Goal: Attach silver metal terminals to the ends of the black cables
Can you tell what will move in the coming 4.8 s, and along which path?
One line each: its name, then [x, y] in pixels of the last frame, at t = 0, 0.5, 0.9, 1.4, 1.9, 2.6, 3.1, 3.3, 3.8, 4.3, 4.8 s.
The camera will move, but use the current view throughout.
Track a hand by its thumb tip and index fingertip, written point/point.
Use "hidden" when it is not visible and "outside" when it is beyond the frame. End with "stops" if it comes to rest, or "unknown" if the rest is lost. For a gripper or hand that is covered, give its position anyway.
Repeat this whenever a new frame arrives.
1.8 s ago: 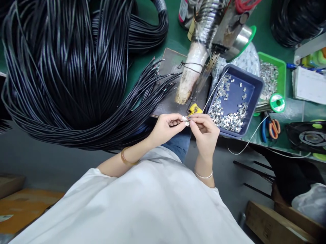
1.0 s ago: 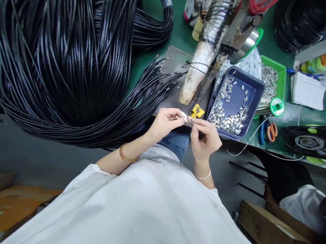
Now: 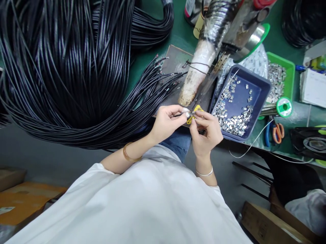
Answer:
left hand: [191, 116]/[189, 117] [189, 117]/[187, 119] [189, 118]/[188, 118] [188, 119]/[186, 120] [188, 123]/[190, 124] [187, 121]/[187, 122] [187, 116]/[190, 115] [186, 117]/[190, 116] [187, 121]/[192, 121] [186, 121]/[189, 120] [190, 118]/[189, 117]
right hand: [193, 121]/[193, 121] [193, 122]/[193, 122] [192, 122]/[193, 122] [190, 123]/[191, 123] [192, 122]/[191, 122] [192, 125]/[192, 124] [190, 120]/[190, 118] [190, 121]/[190, 120] [193, 125]/[193, 122] [211, 124]/[217, 117] [193, 122]/[193, 123]

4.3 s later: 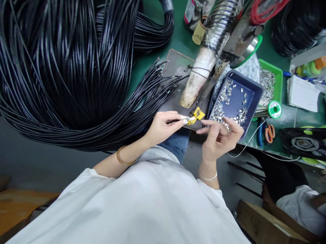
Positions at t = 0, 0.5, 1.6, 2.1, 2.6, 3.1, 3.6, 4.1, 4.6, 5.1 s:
black cable: [174, 121] [176, 117] [177, 119] [177, 122] [176, 122] [176, 139] hidden hidden hidden hidden
black cable: hidden hidden hidden hidden hidden hidden [162, 80] [154, 115] [177, 123] [177, 125]
silver metal terminal: [192, 119] [192, 116] [190, 118] [192, 117] [191, 118] [190, 140] hidden hidden hidden hidden
silver metal terminal: hidden hidden hidden hidden hidden hidden hidden hidden [213, 122] [191, 122]
left hand: [188, 122]/[190, 121] [191, 119]/[190, 118] [191, 121]/[189, 119] [186, 118]/[190, 119] [186, 118]/[188, 120] [184, 138]/[185, 137] [157, 93]/[157, 90] [168, 123]/[169, 122] [191, 123]/[185, 128] [191, 126]/[189, 127]
right hand: [211, 125]/[217, 119] [193, 123]/[194, 124] [193, 125]/[193, 125] [193, 122]/[193, 121] [192, 124]/[193, 124] [243, 130]/[250, 128] [224, 117]/[226, 120] [227, 115]/[227, 116] [216, 125]/[217, 127] [193, 124]/[192, 124]

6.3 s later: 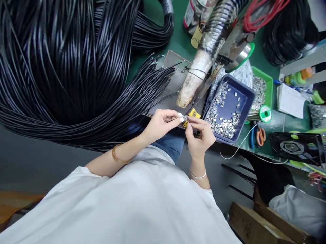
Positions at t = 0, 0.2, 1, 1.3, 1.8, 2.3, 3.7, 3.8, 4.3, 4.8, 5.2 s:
black cable: [172, 119] [173, 118] [173, 116] [174, 117] [173, 117] [173, 118] [174, 125] [173, 125] [172, 118] [173, 118] [171, 115]
left hand: [189, 122]/[185, 121] [189, 121]/[187, 120] [185, 119]/[185, 120] [186, 120]/[184, 120] [185, 120]/[184, 121] [184, 120]/[183, 122] [183, 127]/[185, 128] [184, 127]/[187, 128] [185, 119]/[183, 121] [185, 118]/[186, 120] [180, 115]/[181, 117]
right hand: [188, 125]/[189, 126] [188, 124]/[188, 126] [188, 122]/[189, 122] [188, 123]/[189, 123] [188, 122]/[189, 122] [188, 122]/[188, 122] [186, 124]/[186, 126] [188, 124]/[187, 127] [189, 124]/[190, 125] [187, 123]/[189, 123] [202, 126]/[203, 126]

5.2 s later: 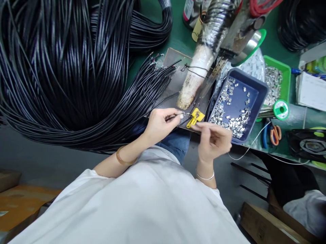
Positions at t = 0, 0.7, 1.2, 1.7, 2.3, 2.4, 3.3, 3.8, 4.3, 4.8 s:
black cable: [172, 117] [165, 120] hidden hidden hidden hidden hidden hidden hidden hidden
black cable: hidden [169, 129] [171, 148] [174, 125] [175, 129] [176, 128] [172, 123] [174, 121] stops
silver metal terminal: [185, 114] [178, 110] hidden hidden hidden hidden hidden hidden hidden hidden
silver metal terminal: hidden hidden hidden [243, 119] [190, 124] [190, 124] [187, 124] [189, 120] stops
left hand: [182, 116]/[183, 118] [160, 136]/[163, 136] [168, 151]/[168, 153] [187, 131]/[185, 127] [191, 131]/[189, 131] [190, 131]/[189, 131] [189, 127]/[186, 125] [189, 123]/[187, 126] [190, 119]/[188, 119] [188, 120]/[188, 121]
right hand: [205, 128]/[206, 128] [230, 121]/[232, 124] [231, 114]/[230, 117] [241, 120]/[242, 126] [193, 127]/[191, 127] [192, 128]/[191, 127] [192, 131]/[192, 131] [190, 128]/[190, 129] [191, 123]/[191, 123] [190, 124]/[192, 125]

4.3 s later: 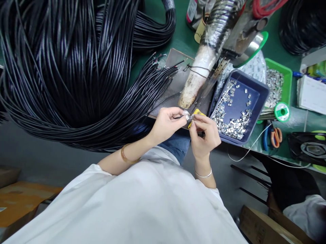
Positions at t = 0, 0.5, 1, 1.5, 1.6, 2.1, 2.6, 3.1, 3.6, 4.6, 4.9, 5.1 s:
left hand: [191, 118]/[189, 119] [189, 119]/[189, 120] [189, 119]/[188, 121] [190, 121]/[186, 123] [190, 121]/[186, 123] [188, 124]/[183, 126] [186, 124]/[189, 126] [185, 118]/[189, 120] [184, 123]/[187, 124] [188, 120]/[189, 121] stops

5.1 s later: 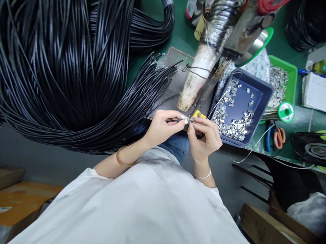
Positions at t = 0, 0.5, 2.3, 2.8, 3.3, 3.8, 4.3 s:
black cable: [174, 121] [174, 121] [168, 143] hidden hidden hidden hidden
black cable: [167, 99] [167, 99] [167, 99] [166, 99] [172, 139] [175, 129] [176, 131]
silver metal terminal: hidden hidden hidden hidden [233, 118] [193, 125] [191, 128]
left hand: [188, 122]/[190, 123] [188, 123]/[189, 124] [175, 143]/[177, 140] [158, 107]/[161, 107] [188, 144]/[186, 141] [189, 131]/[186, 131] [189, 133]/[189, 134]

